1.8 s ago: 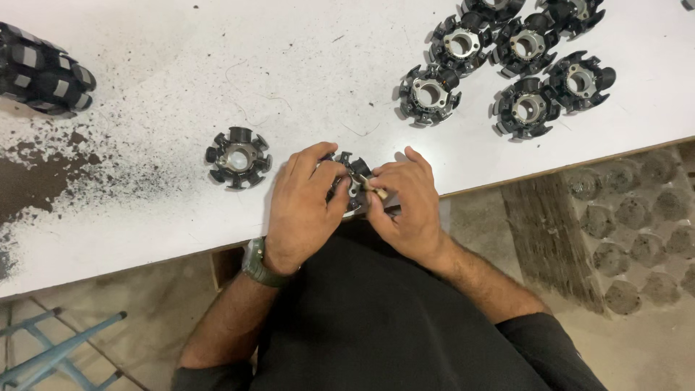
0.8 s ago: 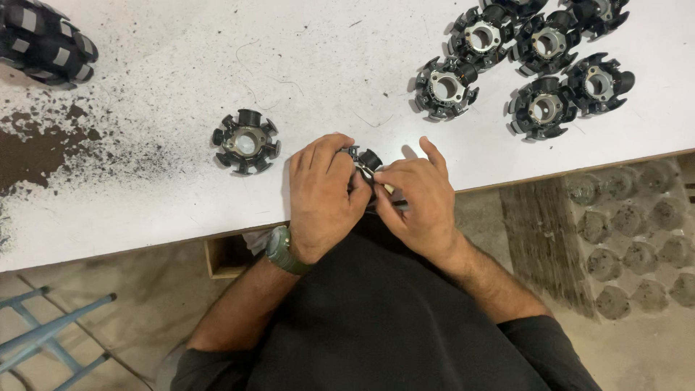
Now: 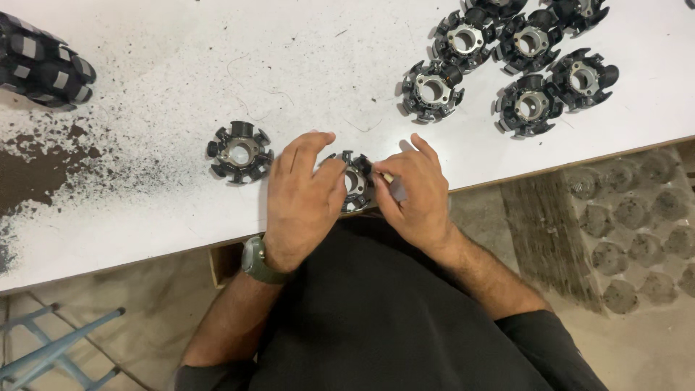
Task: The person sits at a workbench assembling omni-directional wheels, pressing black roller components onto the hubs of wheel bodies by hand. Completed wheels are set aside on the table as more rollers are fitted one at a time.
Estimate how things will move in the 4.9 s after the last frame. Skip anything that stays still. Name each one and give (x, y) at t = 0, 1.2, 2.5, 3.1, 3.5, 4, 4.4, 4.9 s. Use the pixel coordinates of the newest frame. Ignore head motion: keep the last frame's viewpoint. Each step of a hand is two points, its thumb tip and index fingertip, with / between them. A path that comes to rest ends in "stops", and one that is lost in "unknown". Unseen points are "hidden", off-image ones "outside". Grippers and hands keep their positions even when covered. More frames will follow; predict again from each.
small blade tool with taped handle: (387, 178) (377, 190) (470, 108) (378, 189) stops
black wheel body with metal hub: (349, 182) (356, 187) (456, 119) stops
black wheel body with metal hub: (240, 153) (240, 153) (309, 163) (344, 180) (345, 183) stops
left hand: (341, 178)/(340, 165) (343, 186)/(341, 175) (337, 185)/(294, 118) (350, 183)/(342, 172) stops
right hand: (378, 177)/(380, 167) (371, 189)/(371, 180) (463, 111)/(471, 104) (374, 190)/(376, 179) stops

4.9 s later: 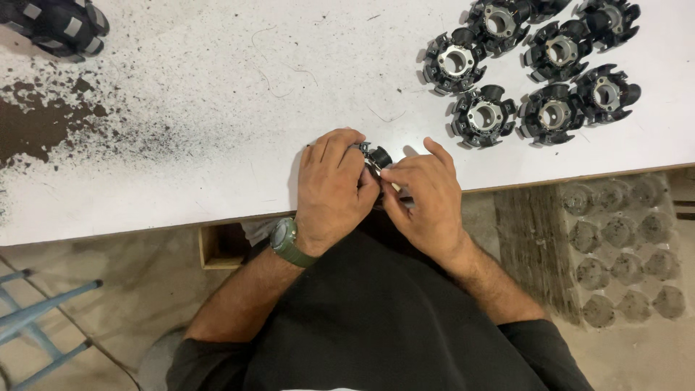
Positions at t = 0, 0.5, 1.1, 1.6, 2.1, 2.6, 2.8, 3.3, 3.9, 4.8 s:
small blade tool with taped handle: (392, 185) (401, 174) (399, 176) (399, 175) (395, 176) (391, 186) (390, 190) (403, 175) (487, 26) hidden
black wheel body with metal hub: (363, 174) (364, 176) (359, 175) (365, 179) (366, 178) (368, 181) (371, 181) (381, 169) (458, 38) (473, 12)
stack of black wheel bodies: (59, 24) (59, 24) (59, 24) (59, 24) (59, 24) (59, 24) (59, 24) (59, 24) (59, 24) (208, 88)
left hand: (365, 171)/(360, 164) (362, 170)/(360, 149) (309, 178)/(305, 149) (360, 164)/(364, 154) (361, 164)/(361, 154) (352, 171)/(353, 161) (357, 179)/(357, 168) (349, 174)/(347, 167) (70, 107)/(1, 82) (228, 122)/(134, 36)
right hand: (387, 184)/(388, 174) (395, 172)/(400, 162) (388, 172)/(395, 163) (386, 172)/(394, 162) (383, 176)/(390, 166) (381, 186)/(385, 176) (380, 185)/(385, 177) (391, 169)/(392, 159) (477, 31)/(483, 25) (326, 254)/(318, 250)

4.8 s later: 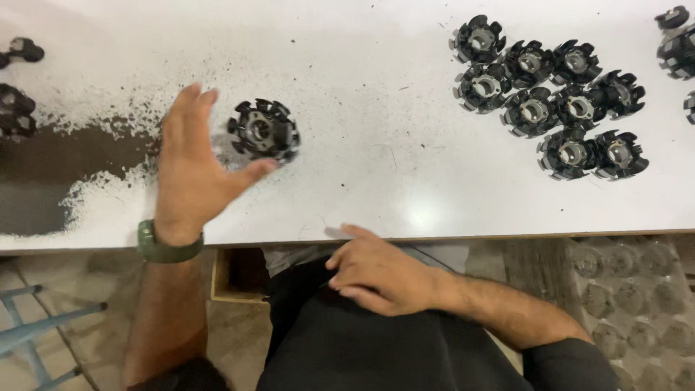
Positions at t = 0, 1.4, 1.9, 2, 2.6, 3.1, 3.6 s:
small blade tool with taped handle: hidden (438, 226) (428, 239) (427, 238) (431, 236) (427, 233) (444, 222)
stack of black wheel bodies: (265, 135) (309, 153) stops
black wheel body with metal hub: (261, 127) (404, 220) stops
left hand: (276, 163)/(217, 92) (406, 221)/(400, 209) (400, 221)/(400, 211) (399, 220)/(401, 210) (402, 221)/(397, 217) (399, 219)/(395, 217) (384, 204)/(378, 184)
right hand: (348, 287)/(342, 281) (424, 223)/(437, 210) (418, 235)/(424, 225) (418, 234)/(424, 225) (420, 233)/(426, 224) (419, 232)/(421, 222) (429, 220)/(438, 212)

